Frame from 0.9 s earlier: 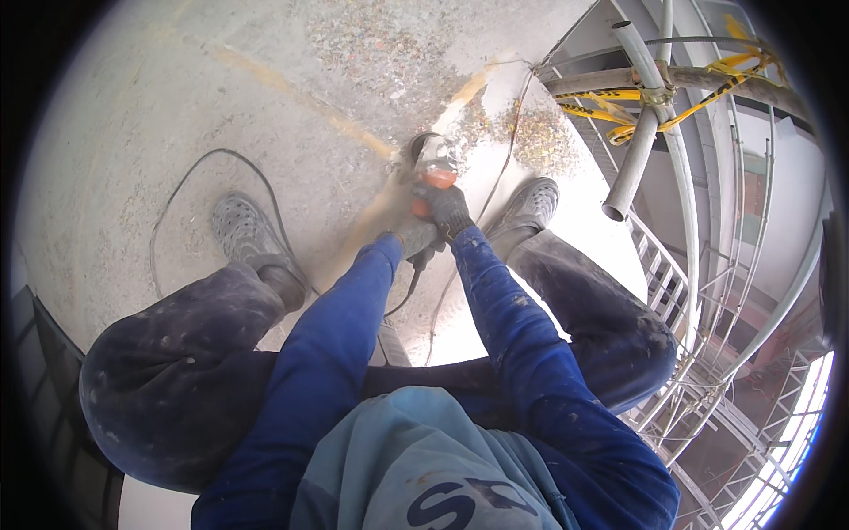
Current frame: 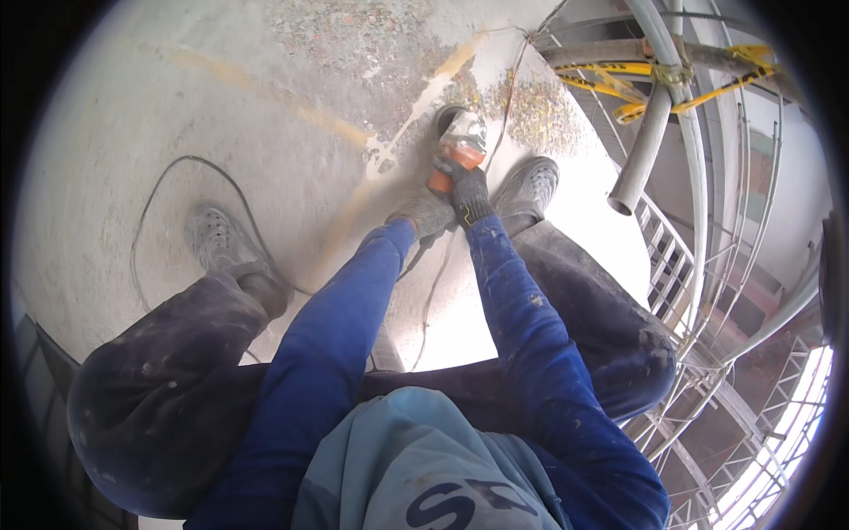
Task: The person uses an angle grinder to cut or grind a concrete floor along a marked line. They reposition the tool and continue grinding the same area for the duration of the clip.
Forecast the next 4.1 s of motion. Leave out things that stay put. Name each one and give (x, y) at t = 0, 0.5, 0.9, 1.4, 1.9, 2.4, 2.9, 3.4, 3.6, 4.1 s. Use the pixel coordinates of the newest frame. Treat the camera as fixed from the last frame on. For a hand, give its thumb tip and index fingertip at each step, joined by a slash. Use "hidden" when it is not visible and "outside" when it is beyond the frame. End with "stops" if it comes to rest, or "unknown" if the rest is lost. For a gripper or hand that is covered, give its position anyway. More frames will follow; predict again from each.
orange corded angle grinder: (459, 154) (451, 154) (455, 148) (440, 136) (448, 129) (454, 135) (445, 129) (457, 120) stops
left hand: (453, 223)/(447, 223) (460, 214)/(448, 216) (454, 216)/(445, 217) (452, 210)/(443, 210) (456, 205)/(447, 208) (460, 208)/(454, 209) (457, 191)/(449, 194) (462, 184)/(453, 189) (458, 194)/(452, 190) (464, 177)/(459, 179)
right hand: (435, 158)/(444, 161) (428, 163)/(442, 165) (426, 156)/(441, 162) (416, 149)/(433, 151) (423, 140)/(438, 144) (430, 147)/(443, 153) (421, 142)/(439, 135) (432, 125)/(445, 134) (434, 123)/(445, 133) (437, 124)/(455, 122)

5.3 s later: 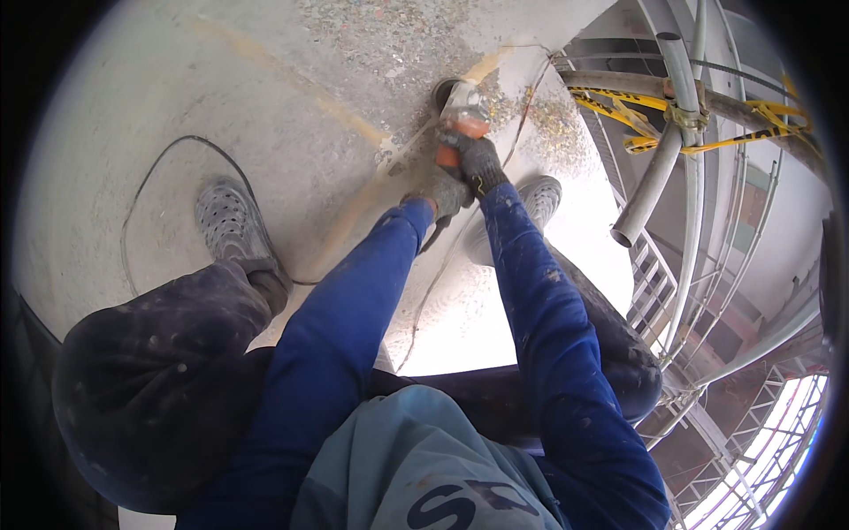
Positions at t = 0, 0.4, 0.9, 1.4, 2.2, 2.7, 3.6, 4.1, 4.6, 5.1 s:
orange corded angle grinder: (463, 126) (469, 113) (438, 162) (458, 137) (475, 113) (446, 153) (477, 118) (443, 152) (458, 135) (470, 102)
left hand: (467, 196)/(462, 197) (467, 186)/(461, 188) (446, 237)/(438, 237) (461, 207)/(455, 210) (474, 189)/(465, 190) (450, 228)/(444, 227) (475, 184)/(468, 188) (448, 230)/(442, 231) (465, 213)/(457, 214) (471, 177)/(464, 181)
right hand: (441, 130)/(450, 134) (445, 115)/(452, 120) (414, 171)/(427, 172) (435, 143)/(444, 147) (453, 114)/(458, 118) (418, 162)/(434, 164) (453, 119)/(460, 125) (421, 157)/(431, 165) (436, 141)/(444, 149) (444, 108)/(457, 112)

